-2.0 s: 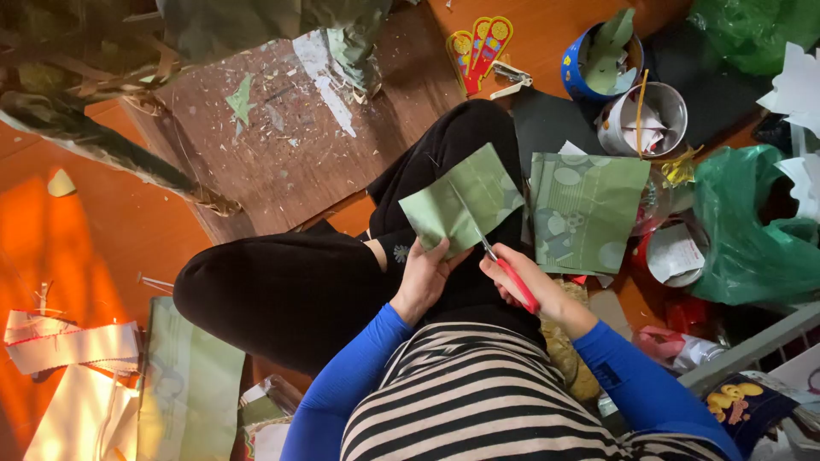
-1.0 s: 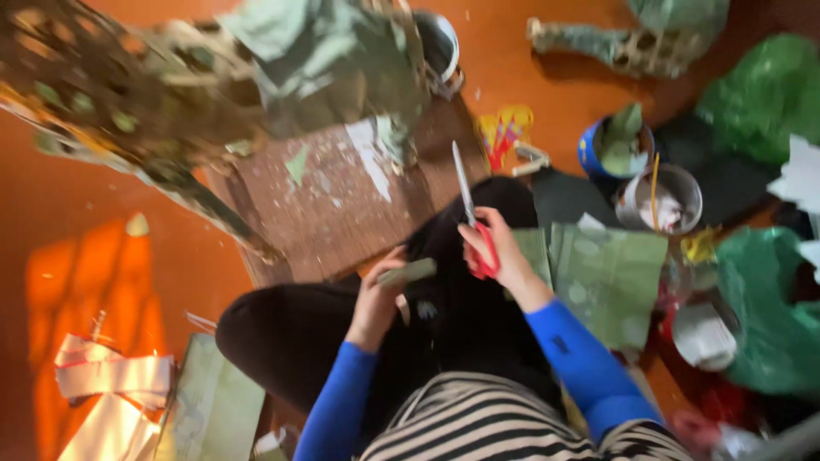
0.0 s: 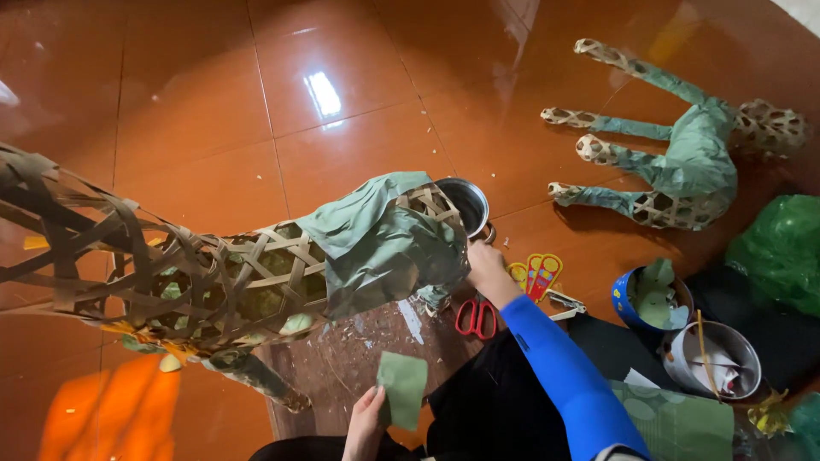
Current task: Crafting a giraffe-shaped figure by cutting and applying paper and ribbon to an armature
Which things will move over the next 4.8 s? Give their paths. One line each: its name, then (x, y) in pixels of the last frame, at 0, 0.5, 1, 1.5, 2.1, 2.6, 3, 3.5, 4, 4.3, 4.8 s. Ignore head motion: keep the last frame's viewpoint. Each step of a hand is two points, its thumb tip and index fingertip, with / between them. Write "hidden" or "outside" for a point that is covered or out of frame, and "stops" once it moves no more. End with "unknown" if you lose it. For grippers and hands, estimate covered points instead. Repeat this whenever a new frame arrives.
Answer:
small green paper square: (401, 388) (391, 380) (380, 357) (382, 359) (386, 374) (375, 371) (370, 356) (345, 363) (380, 353) (385, 366) (364, 388)
stick-like glue brush: hidden (489, 256) (475, 393) (363, 389) (373, 414) (405, 406) (391, 402) (412, 418) (389, 383) (464, 386) hidden
left hand: (381, 388)/(395, 384) (375, 381)/(377, 366) (363, 358)/(358, 349) (372, 360)/(367, 350) (349, 362)/(359, 352) (343, 363)/(356, 348) (348, 357)/(358, 349) (327, 364)/(343, 345) (359, 354)/(360, 343) (369, 364)/(367, 346) (341, 388)/(356, 380)
right hand: (460, 254)/(467, 245) (493, 262)/(494, 259) (491, 400)/(471, 386) (402, 419)/(384, 392) (413, 460)/(408, 426) (435, 435)/(419, 397) (437, 452)/(412, 414) (453, 455)/(431, 416) (444, 437)/(422, 404) (477, 426)/(473, 405) (465, 281)/(467, 258)

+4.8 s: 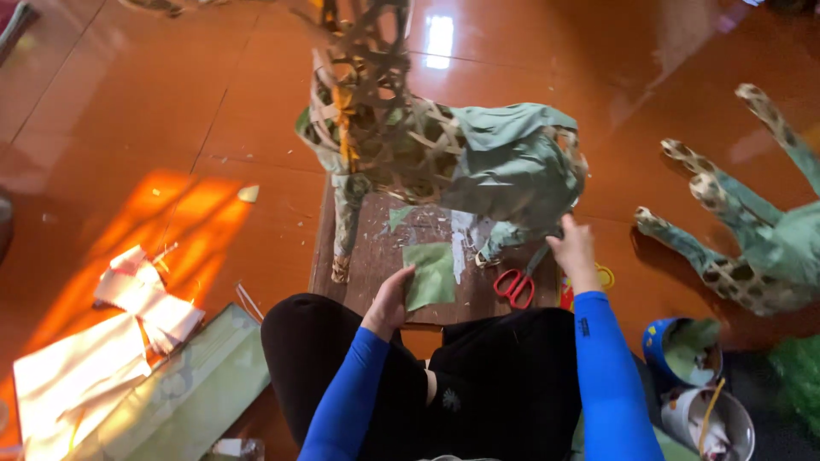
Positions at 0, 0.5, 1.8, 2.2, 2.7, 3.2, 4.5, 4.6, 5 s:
small green paper square: (429, 275) (433, 262) hidden (391, 155) (392, 144) (406, 142) (429, 181) stops
woven giraffe armature with green paper: (455, 156) (455, 156) (464, 135) (447, 126) (454, 135) (469, 131) (466, 148) stops
left hand: (413, 264)/(423, 267) (420, 250)/(429, 255) (410, 186)/(416, 182) (401, 190)/(397, 180) (389, 165)/(391, 147) (462, 157)/(471, 145) (347, 249)/(322, 237) (380, 251)/(341, 231) (371, 247)/(350, 225)
right hand: (547, 239)/(558, 221) (453, 285)/(439, 273) (388, 161)/(392, 163) (390, 184)/(412, 93) (384, 156)/(418, 82) (387, 147)/(424, 72) (468, 170)/(495, 126) (466, 177)/(498, 130) (458, 184)/(489, 136)

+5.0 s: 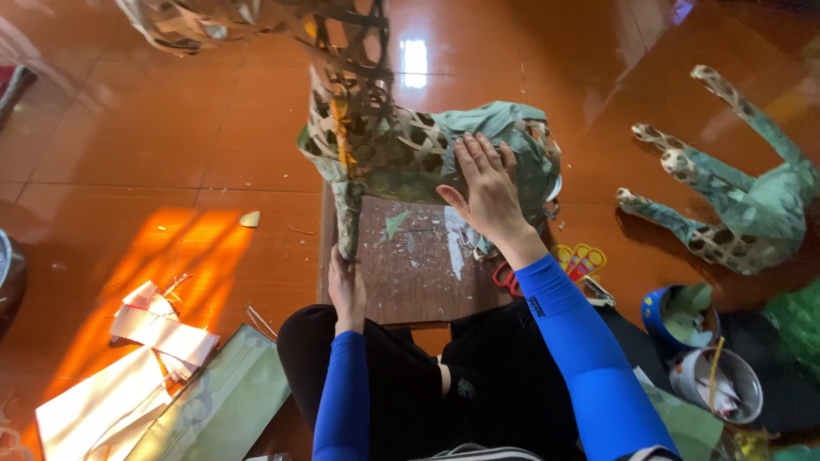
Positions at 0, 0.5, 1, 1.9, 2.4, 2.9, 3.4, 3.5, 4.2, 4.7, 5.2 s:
green patterned paper sheet: (679, 423) (679, 423) (679, 423) (679, 423) (679, 423) (679, 423) (679, 423) (679, 423) (679, 423) outside outside
woven giraffe armature with green paper: (436, 156) (417, 166) (412, 186) (465, 185) (457, 129) (366, 176) (344, 171) stops
left hand: (360, 262)/(337, 243) (365, 269)/(326, 254) (365, 283)/(333, 266) (341, 271)/(334, 268) (323, 229)/(299, 216) (296, 361)/(296, 362) (300, 342)/(300, 338) (318, 325)/(318, 320) (332, 305)/(316, 310) (336, 303)/(323, 306) (336, 301)/(325, 302)
right hand: (432, 187)/(455, 141) (495, 248)/(496, 249) (468, 270)/(490, 245) (469, 269)/(485, 254) (465, 283)/(472, 257) (438, 262)/(428, 274) (472, 313)/(470, 307) (487, 318)/(487, 319) (577, 357)/(592, 347) (611, 437)/(614, 446) (590, 418)/(582, 386)

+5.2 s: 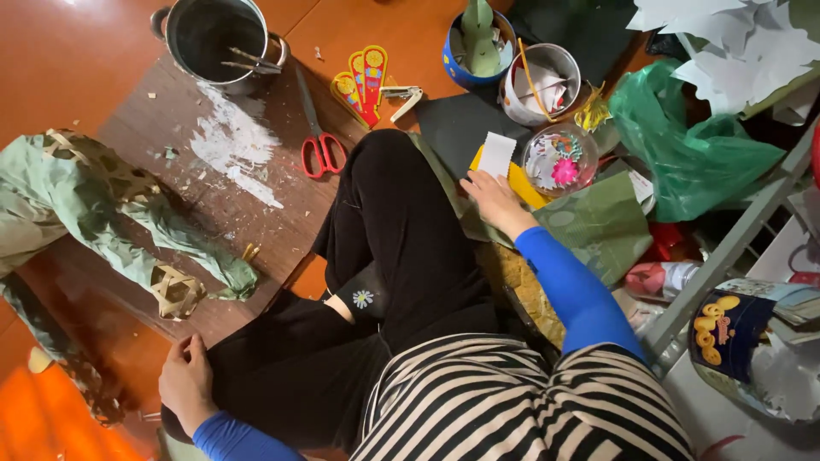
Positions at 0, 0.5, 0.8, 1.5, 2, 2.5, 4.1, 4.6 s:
green paper offcut: (454, 192) (454, 192) (458, 152) (596, 215) (596, 215) hidden hidden hidden
dark gray paper sheet: (455, 125) (455, 125) (455, 125) (455, 125) (455, 125) (467, 139) (332, 186) (341, 171)
long white ribbon strip with zigzag edges: hidden hidden hidden hidden outside outside outside (351, 275)
left hand: (195, 337)/(193, 342) (196, 335)/(192, 341) (190, 336)/(186, 339) (188, 328)/(184, 331) (193, 334)/(191, 335) (202, 336)/(199, 334) outside (323, 372)/(307, 351)
right hand: (485, 200)/(463, 180) (489, 225)/(471, 182) (496, 166)/(492, 153) (535, 188)/(537, 186) (464, 168)/(467, 172) (473, 150)/(476, 144) (288, 318)/(279, 318) (395, 189)/(397, 193)

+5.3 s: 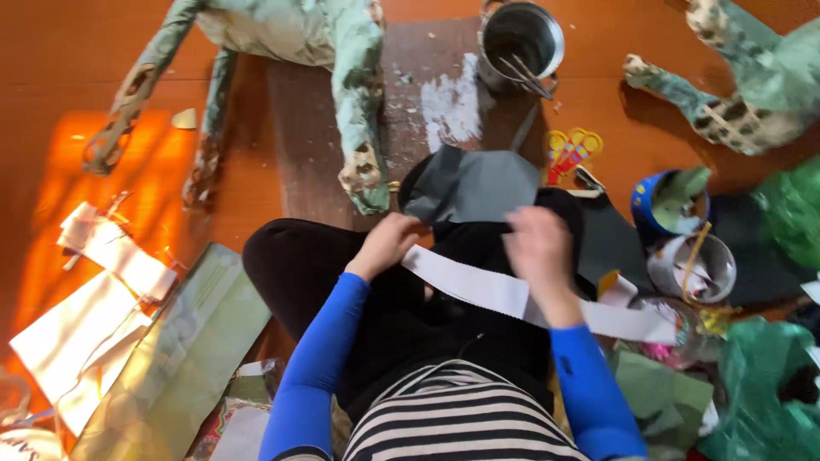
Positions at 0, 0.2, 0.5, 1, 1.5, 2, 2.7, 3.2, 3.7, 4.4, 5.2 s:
dark gray paper sheet: (470, 186) (484, 195) (488, 188) (443, 166) (425, 188) (402, 199) (430, 229) (450, 196) (439, 205) (413, 225) (385, 236)
long white ribbon strip with zigzag edges: (525, 300) (573, 318) stops
left hand: (413, 243)/(422, 226) (428, 230)/(427, 213) (420, 207)/(411, 209) (396, 230)/(400, 215) (376, 240)/(389, 224) (350, 239)/(348, 231) (383, 241)/(391, 225) (337, 176)/(361, 166) (366, 205)/(359, 192) (377, 228)/(365, 210) (356, 237)/(379, 235)
right hand: (524, 238)/(522, 220) (459, 240)/(462, 231) (450, 236)/(460, 227) (453, 196)/(452, 186) (455, 160)/(442, 174) (433, 215)/(433, 188) (455, 210)/(445, 188) (476, 186)/(467, 182) (450, 195)/(446, 178) (445, 203)/(442, 193) (440, 236)/(436, 187)

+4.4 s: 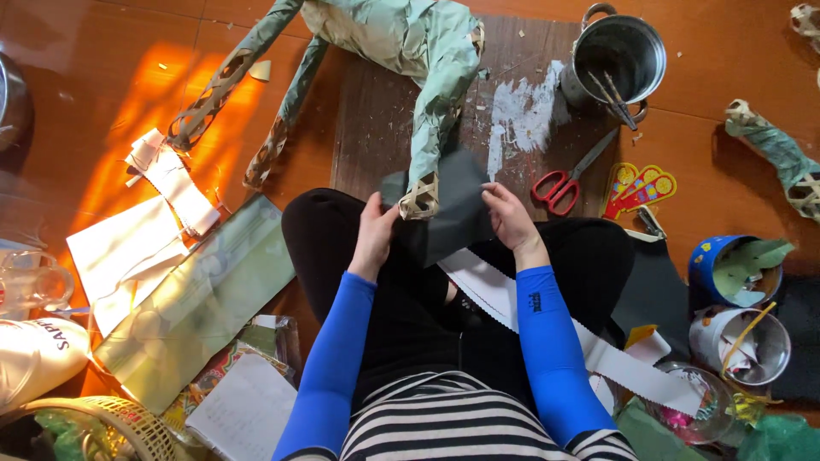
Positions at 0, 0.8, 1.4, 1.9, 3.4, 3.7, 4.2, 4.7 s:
dark gray paper sheet: (445, 211) (416, 215) (447, 188) (464, 200) stops
left hand: (406, 207)/(399, 187) (385, 211)/(408, 214) (424, 197)/(412, 190) (437, 179)/(425, 172) (453, 182)/(447, 176) (438, 168)/(446, 168) (431, 167)/(452, 172) (430, 160)/(455, 194)
right hand: (480, 197)/(479, 185) (466, 228)/(472, 178) (440, 176)/(448, 179) (442, 181)/(450, 185) (456, 188)/(483, 178) (441, 165)/(468, 132) (440, 123)/(466, 93) (496, 285)/(504, 247)

